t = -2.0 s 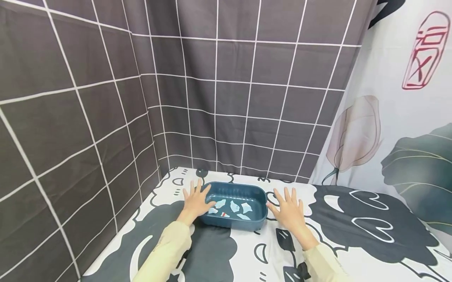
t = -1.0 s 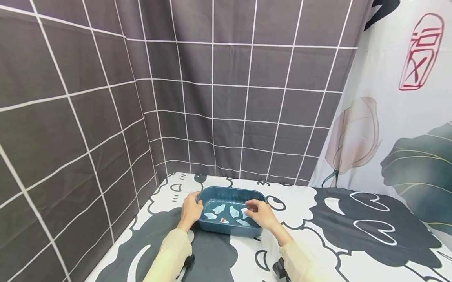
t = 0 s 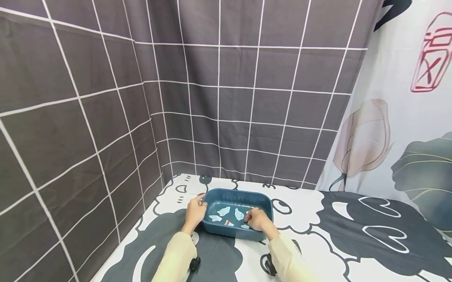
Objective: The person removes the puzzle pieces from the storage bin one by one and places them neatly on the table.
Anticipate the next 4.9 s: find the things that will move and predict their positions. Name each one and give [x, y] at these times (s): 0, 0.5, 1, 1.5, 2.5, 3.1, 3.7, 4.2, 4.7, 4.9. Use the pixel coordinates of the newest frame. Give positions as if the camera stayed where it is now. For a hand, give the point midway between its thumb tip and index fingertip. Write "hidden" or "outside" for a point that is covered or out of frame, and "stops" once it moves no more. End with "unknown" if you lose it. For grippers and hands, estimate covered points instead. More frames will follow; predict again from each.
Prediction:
light blue puzzle piece: [245, 226] [246, 227] [246, 217] [259, 201] [277, 221] stops
right hand: [252, 225] [250, 228] [245, 217] [263, 202] [284, 223] [285, 211] [257, 207] [251, 208] [235, 223] [235, 223]

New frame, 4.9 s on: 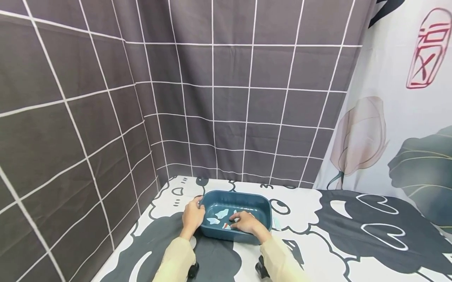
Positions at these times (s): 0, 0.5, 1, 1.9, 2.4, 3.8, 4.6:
light blue puzzle piece with red mark: [227, 226] [227, 227] [227, 224] [228, 218] [241, 206] [288, 225] [289, 226]
right hand: [233, 225] [228, 229] [233, 233] [231, 220] [245, 206] [294, 227] [287, 216]

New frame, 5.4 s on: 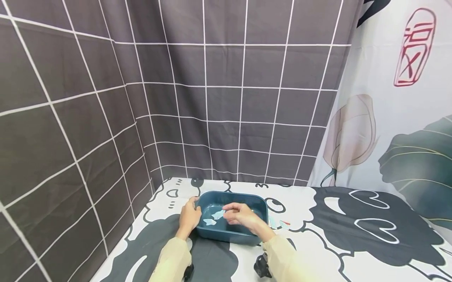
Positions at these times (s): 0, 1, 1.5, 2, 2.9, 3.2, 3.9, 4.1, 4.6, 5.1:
light blue puzzle piece: [210, 222] [210, 222] [212, 226] [222, 223] [285, 215] [297, 223] [298, 227] stops
right hand: [226, 214] [211, 226] [216, 228] [223, 221] [290, 213] [302, 222] [305, 221] [295, 211] [255, 203] [247, 209]

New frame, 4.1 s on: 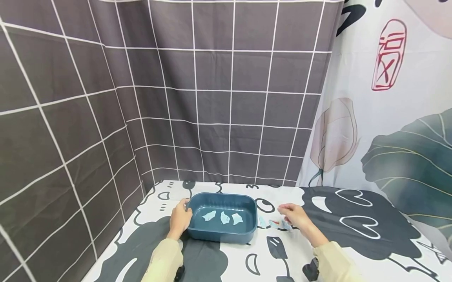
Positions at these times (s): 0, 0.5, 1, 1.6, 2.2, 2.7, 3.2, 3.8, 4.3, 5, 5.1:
light blue puzzle piece: [237, 219] [237, 219] [237, 219] [234, 220] [227, 223] [246, 207] [275, 213] [299, 229] [302, 230] stops
right hand: [283, 210] [245, 203] [237, 209] [237, 220] [229, 218] [248, 202] [279, 206] [304, 221] [306, 221] [273, 209] [265, 207]

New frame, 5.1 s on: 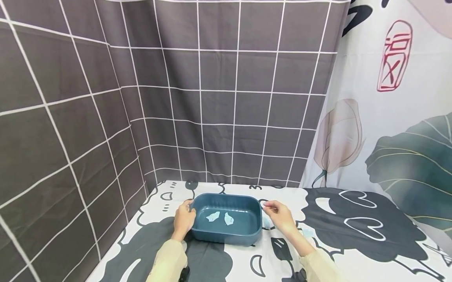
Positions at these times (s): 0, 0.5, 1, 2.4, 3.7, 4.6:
light blue puzzle piece: [229, 219] [229, 219] [228, 219] [229, 210] [268, 204] [317, 221]
right hand: [269, 208] [242, 209] [232, 217] [232, 215] [269, 205] [325, 223]

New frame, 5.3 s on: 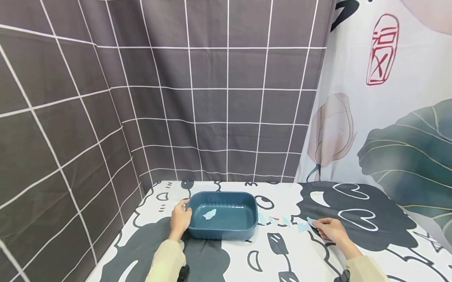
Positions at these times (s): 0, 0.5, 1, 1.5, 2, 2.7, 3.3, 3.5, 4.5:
right hand: [321, 224] [318, 221] [276, 204] [239, 202] [219, 212] [214, 211] [214, 216] stops

